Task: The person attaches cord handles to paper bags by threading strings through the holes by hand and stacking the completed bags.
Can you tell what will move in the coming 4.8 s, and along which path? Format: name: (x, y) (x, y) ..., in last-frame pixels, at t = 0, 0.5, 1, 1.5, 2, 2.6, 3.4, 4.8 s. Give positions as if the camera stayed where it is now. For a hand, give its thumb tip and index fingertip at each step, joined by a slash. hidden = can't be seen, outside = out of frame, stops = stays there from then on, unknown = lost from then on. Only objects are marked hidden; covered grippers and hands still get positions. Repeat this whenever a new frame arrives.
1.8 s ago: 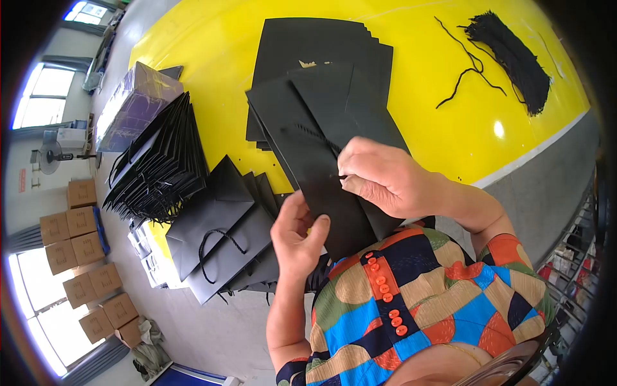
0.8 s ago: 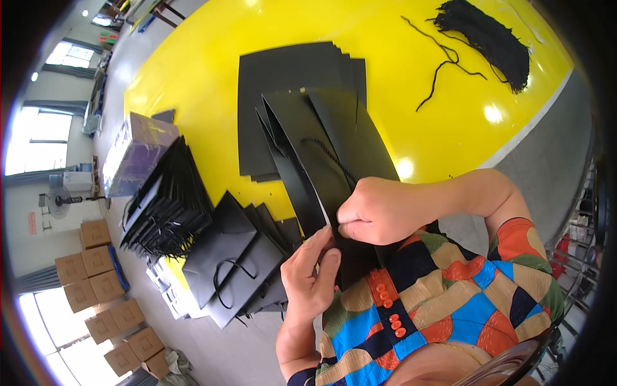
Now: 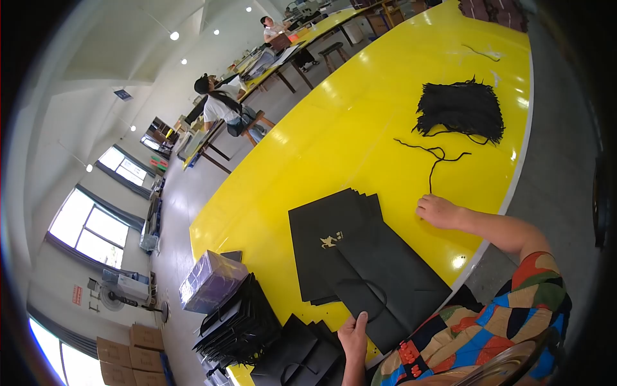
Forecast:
black paper bag: (388, 285) (283, 345) (292, 362) stops
black paper bag: (326, 236) (326, 236) (326, 236) (342, 244) (350, 252) (372, 281) (364, 295) (359, 285)
black cord handle: (376, 288) hidden hidden hidden hidden (289, 374) stops
black cord handle: (433, 169) (438, 180) (411, 204) (418, 202) (421, 202) (406, 237) hidden (358, 264)
left hand: (359, 316)/(355, 331) (298, 372)/(309, 374) (285, 360)/(295, 364) (304, 237)/(298, 242) (312, 247)/(303, 251) (346, 284)/(327, 266) (333, 295)/(333, 283) (367, 329)/(359, 312)
right hand: (425, 216)/(422, 214) (386, 212)/(384, 211) (354, 231)/(353, 232) (361, 234)/(360, 232) (373, 249)/(372, 246) (356, 258)/(358, 255) (339, 290)/(341, 283) (375, 317)/(393, 315)

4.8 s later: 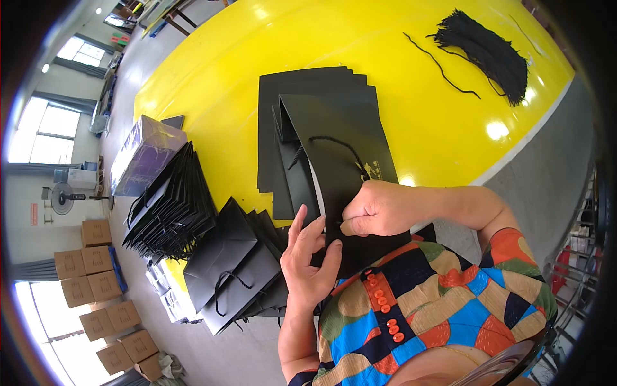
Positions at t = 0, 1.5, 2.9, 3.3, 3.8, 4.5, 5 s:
black paper bag: (339, 179) (365, 173) (353, 153) (316, 160) (317, 154) (341, 187) (326, 185)
black cord handle: (347, 147) (354, 182) hidden hidden hidden hidden hidden
black cord handle: (440, 68) (440, 55) (303, 131) (301, 171) (310, 155) (330, 121) (317, 158)
left hand: (329, 243)/(323, 216) (329, 246)/(339, 232) (303, 178)/(293, 161) (296, 190)/(272, 167) (294, 199)/(279, 181) (282, 202)/(294, 205) (330, 240)/(308, 219)
right hand: (346, 230)/(368, 233) (405, 22)/(405, 27) (311, 132)/(312, 122) (311, 176)/(315, 166) (300, 191)/(313, 181) (391, 81)/(373, 81) (322, 218)/(323, 213)

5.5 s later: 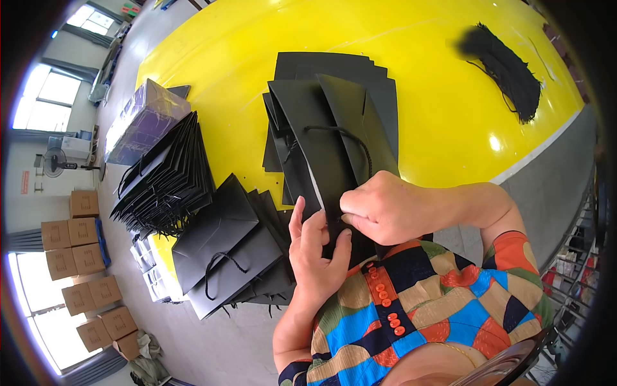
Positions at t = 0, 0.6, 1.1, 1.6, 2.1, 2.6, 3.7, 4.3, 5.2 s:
black paper bag: (335, 159) (339, 171) (320, 185) (211, 235) (227, 264) (214, 259) stops
black paper bag: (333, 69) (333, 69) (333, 69) (333, 69) (333, 69) (333, 69) (390, 159) (407, 147) (356, 157)
black cord handle: (355, 140) (355, 159) (297, 183) (254, 232) (211, 284) (197, 272) stops
black cord handle: hidden hidden (529, 86) (476, 71) (476, 71) (476, 71) (458, 71) (564, 71) hidden
bunch of black cords: hidden hidden (500, 75) (498, 75) (462, 65) (450, 80) stops
left hand: (341, 233)/(330, 210) (326, 242)/(331, 236) (308, 249)/(309, 249) (267, 260)/(265, 259) (259, 303)/(255, 310) (300, 169)/(295, 174) (328, 135)/(324, 122) (367, 162)/(349, 125) (346, 169)/(333, 140)
right hand: (351, 225)/(359, 218) (359, 213)/(368, 209) (472, 74)/(472, 70) (494, 67)/(497, 60) (462, 60)/(462, 65) (444, 54)/(451, 53) (411, 86)/(410, 83) (391, 135)/(397, 128) (349, 149)/(348, 145)

